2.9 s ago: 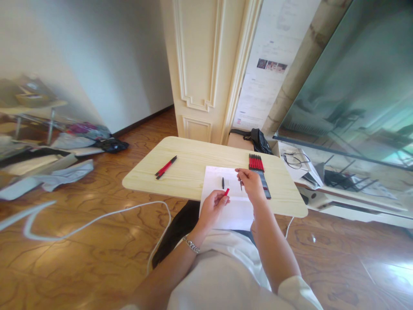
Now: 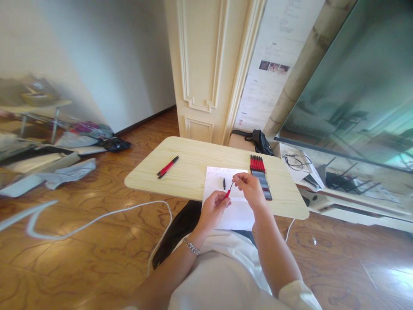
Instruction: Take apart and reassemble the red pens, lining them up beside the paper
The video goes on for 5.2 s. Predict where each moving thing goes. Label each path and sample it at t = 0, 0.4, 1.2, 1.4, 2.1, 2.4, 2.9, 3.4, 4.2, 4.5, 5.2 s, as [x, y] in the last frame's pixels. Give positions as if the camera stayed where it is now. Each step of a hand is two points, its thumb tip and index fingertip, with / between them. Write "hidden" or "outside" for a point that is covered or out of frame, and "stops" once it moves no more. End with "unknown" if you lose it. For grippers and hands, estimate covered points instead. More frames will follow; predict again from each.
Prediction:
red pen: [226, 195] [224, 198] [226, 197] [226, 197] [226, 198] [227, 198] [228, 209] [227, 202] [230, 212] stops
black pen tip section: [224, 183] [224, 184] [238, 171] [238, 171] [236, 175] [231, 186] [234, 190] [234, 190] stops
left hand: [229, 199]/[229, 196] [227, 197]/[226, 194] [229, 199]/[229, 197] [229, 199]/[229, 197] [230, 200]/[229, 198] [230, 199]/[230, 199] [232, 203]/[233, 209] [233, 204]/[228, 204] [235, 205]/[234, 207] stops
right hand: [236, 179]/[233, 179] [226, 180]/[227, 182] [242, 169]/[242, 166] [242, 168]/[242, 166] [240, 171]/[240, 168] [234, 183]/[233, 180] [237, 188]/[235, 186] [231, 190]/[233, 197] [232, 190]/[233, 194] [236, 189]/[231, 190] [232, 191]/[230, 194]

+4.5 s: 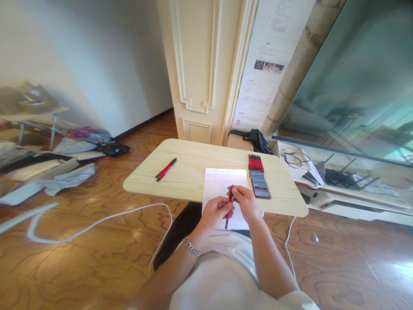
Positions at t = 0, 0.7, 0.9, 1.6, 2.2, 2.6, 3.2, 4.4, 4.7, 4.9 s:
red pen: [229, 209] [229, 210] [229, 211] [227, 211] [228, 204] [229, 191] [250, 193] [232, 173] stops
black pen tip section: [231, 192] [230, 192] [230, 193] [230, 195] [227, 191] [214, 189] [241, 203] [222, 174] stops
left hand: [233, 203]/[232, 204] [234, 205]/[232, 206] [233, 204]/[233, 206] [233, 207]/[229, 209] [232, 202]/[228, 201] [229, 192]/[227, 190] [227, 199]/[227, 193] [221, 188]/[221, 183] stops
right hand: [233, 188]/[229, 189] [230, 191]/[228, 194] [233, 189]/[228, 189] [228, 192]/[232, 198] [232, 192]/[229, 192] [240, 192]/[238, 193] [265, 178]/[255, 187] [238, 165]/[230, 171] [226, 174]/[226, 176] [226, 175]/[225, 177]

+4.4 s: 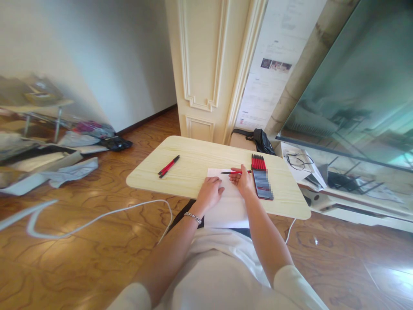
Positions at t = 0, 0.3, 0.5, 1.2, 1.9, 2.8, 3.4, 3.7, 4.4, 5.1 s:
red pen: [236, 173] [237, 173] [236, 173] [238, 172] [248, 178] [240, 180] [244, 185] [270, 167] [269, 168] [265, 165]
black pen tip section: [225, 173] [227, 174] [226, 174] [227, 173] [238, 184] [228, 174] [239, 172] [268, 158] [267, 161] hidden
left hand: [224, 188]/[224, 182] [223, 188]/[223, 182] [224, 188]/[223, 182] [223, 188]/[223, 182] [223, 188]/[224, 183] [237, 180]/[239, 182] [244, 181]/[246, 181] [239, 185]/[240, 182] [237, 193]/[237, 190] [236, 193]/[236, 190]
right hand: [241, 165]/[233, 171] [229, 173]/[229, 175] [229, 174]/[228, 177] [232, 171]/[230, 173] [264, 169]/[251, 177] [245, 184]/[246, 182] [248, 194]/[244, 189] [267, 173]/[268, 170] [269, 167]/[269, 168] [266, 166]/[267, 167]

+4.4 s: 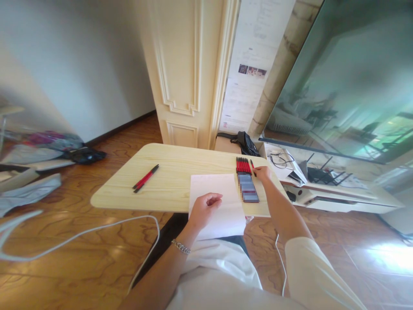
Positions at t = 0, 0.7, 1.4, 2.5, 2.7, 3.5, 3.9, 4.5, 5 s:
red pen: [146, 178] [146, 178] [146, 178] [191, 183] [208, 192] [210, 199] [210, 199] [211, 201] [211, 202]
black pen tip section: hidden hidden [153, 171] [197, 174] [212, 183] [213, 188] [213, 188] [211, 184] [213, 189]
left hand: [222, 201]/[222, 197] [221, 202]/[221, 197] [154, 182]/[155, 181] [189, 188]/[188, 189] [207, 197]/[206, 198] [204, 200]/[203, 204] [199, 205]/[199, 208] [208, 200]/[211, 204] [216, 202]/[213, 205]
right hand: [253, 169]/[254, 170] [251, 168]/[252, 169] [245, 171]/[245, 172] [217, 202]/[217, 196] [216, 201]/[218, 195] [225, 196]/[222, 193] [214, 192]/[218, 195] [212, 189]/[210, 197] [215, 185]/[210, 188]

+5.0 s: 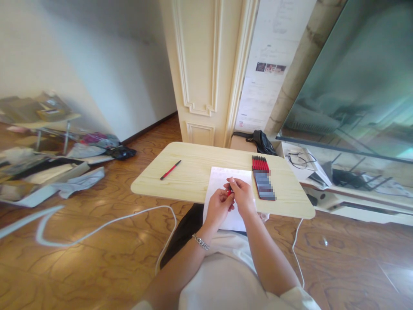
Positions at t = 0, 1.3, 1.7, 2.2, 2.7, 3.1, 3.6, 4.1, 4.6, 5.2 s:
red pen: [229, 195] [229, 205] [229, 207] [229, 208] [229, 208] [229, 210] [227, 216] [221, 214] stops
thin pen ink refill: hidden hidden hidden hidden hidden hidden [232, 190] [222, 190] [226, 195] [224, 193]
left hand: [234, 194]/[231, 197] [234, 196]/[236, 201] [234, 198]/[237, 203] [233, 198]/[237, 203] [234, 199]/[237, 202] [234, 200]/[237, 203] [232, 201]/[235, 201] [224, 199]/[227, 198] [228, 199]/[231, 199] [228, 199]/[230, 199]
right hand: [233, 179]/[228, 181] [235, 180]/[231, 182] [235, 182]/[230, 183] [234, 184]/[229, 184] [234, 184]/[229, 185] [234, 186]/[229, 186] [236, 173]/[233, 174] [224, 182]/[226, 184] [228, 185]/[227, 190] [232, 185]/[233, 188]

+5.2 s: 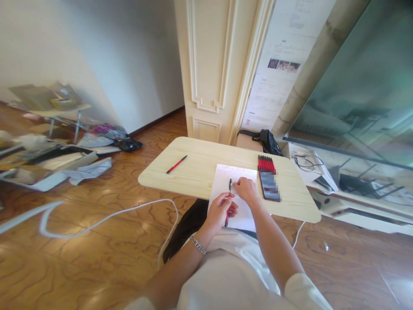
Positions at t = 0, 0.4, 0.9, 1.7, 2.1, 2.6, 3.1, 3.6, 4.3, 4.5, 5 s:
red pen: [228, 214] [229, 213] [230, 215] [233, 213] [234, 213] [235, 216] [235, 208] [249, 190] stops
thin pen ink refill: [230, 191] [232, 192] [242, 183] stops
left hand: [233, 197]/[235, 197] [234, 197]/[236, 197] [236, 199]/[238, 199] [236, 196]/[243, 205] [237, 199]/[242, 208] [237, 199]/[239, 208] [235, 193]/[235, 200] [240, 193]/[238, 194] [235, 195]/[233, 200] [230, 192]/[230, 196] [229, 193]/[229, 195]
right hand: [236, 183]/[238, 186] [235, 187]/[233, 191] [242, 180]/[241, 184] [238, 194]/[232, 195] [238, 198]/[233, 197] [246, 184]/[245, 185] [245, 185]/[244, 187] [249, 189]/[249, 188] [253, 185]/[251, 186] [256, 187]/[254, 187] [246, 182]/[250, 184]

